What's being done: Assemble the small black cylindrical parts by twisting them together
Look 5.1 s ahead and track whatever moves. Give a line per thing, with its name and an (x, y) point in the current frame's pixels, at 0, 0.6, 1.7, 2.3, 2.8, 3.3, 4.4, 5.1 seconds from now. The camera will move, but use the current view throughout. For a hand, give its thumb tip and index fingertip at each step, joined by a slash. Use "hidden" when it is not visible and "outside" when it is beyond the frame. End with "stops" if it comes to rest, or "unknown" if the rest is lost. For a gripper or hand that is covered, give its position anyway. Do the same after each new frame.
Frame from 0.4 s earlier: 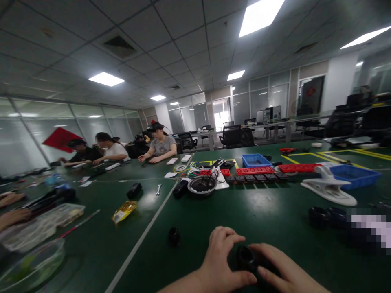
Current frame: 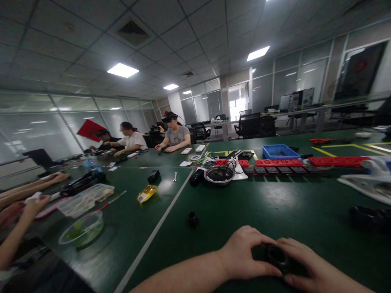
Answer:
left hand: (283, 280)/(278, 245) (286, 286)/(274, 244) (280, 272)/(277, 253) (279, 271)/(277, 249) unknown
right hand: (286, 276)/(269, 255) (285, 281)/(271, 249) (277, 282)/(288, 267) (282, 287)/(285, 264) unknown

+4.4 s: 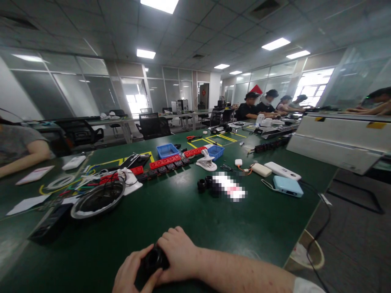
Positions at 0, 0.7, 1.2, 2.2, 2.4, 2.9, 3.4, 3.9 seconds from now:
black cylindrical pipe fitting: (154, 260) (156, 265) (158, 268) (156, 272) (157, 272) (156, 271) (153, 267) (154, 268)
left hand: (155, 265)/(154, 246) (155, 277)/(156, 247) (158, 285)/(157, 258) (158, 292)/(158, 261) outside/(160, 263) outside/(158, 261) (160, 287)/(152, 257) (159, 291)/(154, 257)
right hand: (153, 287)/(160, 251) outside/(155, 259) (158, 291)/(164, 261) outside/(153, 268) (169, 285)/(162, 269) outside/(150, 258) (154, 285)/(161, 266) (164, 278)/(156, 267)

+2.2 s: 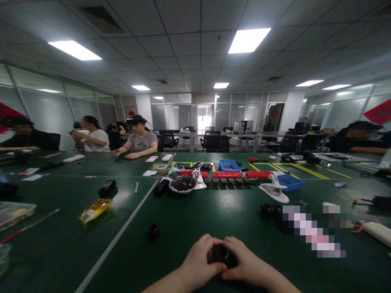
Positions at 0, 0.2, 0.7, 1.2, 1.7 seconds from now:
left hand: (223, 271)/(224, 247) (224, 275)/(226, 250) (223, 272)/(225, 247) (223, 269)/(218, 243) (223, 271)/(220, 243)
right hand: (225, 281)/(217, 252) (230, 275)/(224, 258) (223, 281)/(215, 243) (218, 264)/(222, 256) (226, 266)/(219, 254)

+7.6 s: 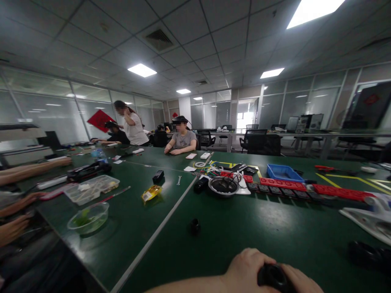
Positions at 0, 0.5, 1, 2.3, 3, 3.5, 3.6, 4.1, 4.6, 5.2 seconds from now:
black cylindrical pipe fitting: (274, 278) (275, 279) (276, 282) (281, 284) (279, 280) (274, 277) stops
left hand: outside/(277, 264) outside/(273, 263) outside/(278, 270) outside/(287, 269) outside/(283, 271) outside/(278, 267) outside/(280, 266) outside/(274, 267) outside/(275, 265) outside/(279, 265)

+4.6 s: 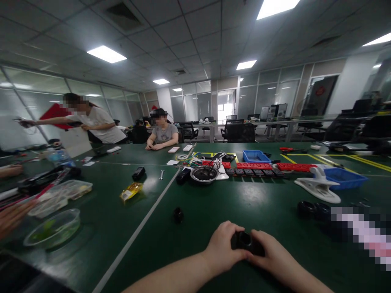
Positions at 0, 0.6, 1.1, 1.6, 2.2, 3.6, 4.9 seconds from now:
right hand: (247, 254)/(249, 249) (249, 256)/(241, 239) (245, 252)/(245, 242) (248, 256)/(248, 250) (253, 263)/(243, 242) (247, 255)/(242, 240) (248, 255)/(245, 245)

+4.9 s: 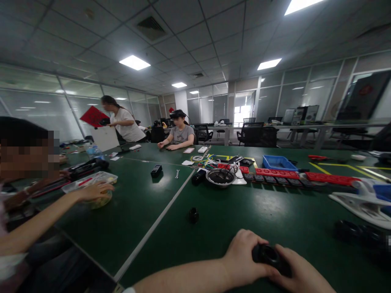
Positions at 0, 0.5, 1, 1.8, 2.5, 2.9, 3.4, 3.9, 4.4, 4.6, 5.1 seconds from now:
left hand: (281, 281)/(268, 244) (278, 279)/(271, 244) (278, 278)/(268, 244) (272, 275)/(266, 245) (272, 273)/(274, 250) (270, 271)/(274, 249) (270, 271)/(268, 248) (274, 277)/(273, 251) (273, 278)/(277, 251) (273, 278)/(271, 252) (273, 279)/(273, 252)
right hand: (271, 271)/(267, 259) (275, 275)/(265, 255) (270, 271)/(273, 266) (272, 271)/(276, 267) (274, 281)/(276, 264) (277, 284)/(269, 254) (268, 282)/(276, 267) (272, 280)/(275, 264) (281, 288)/(271, 262) (272, 279)/(275, 264) (279, 282)/(272, 264)

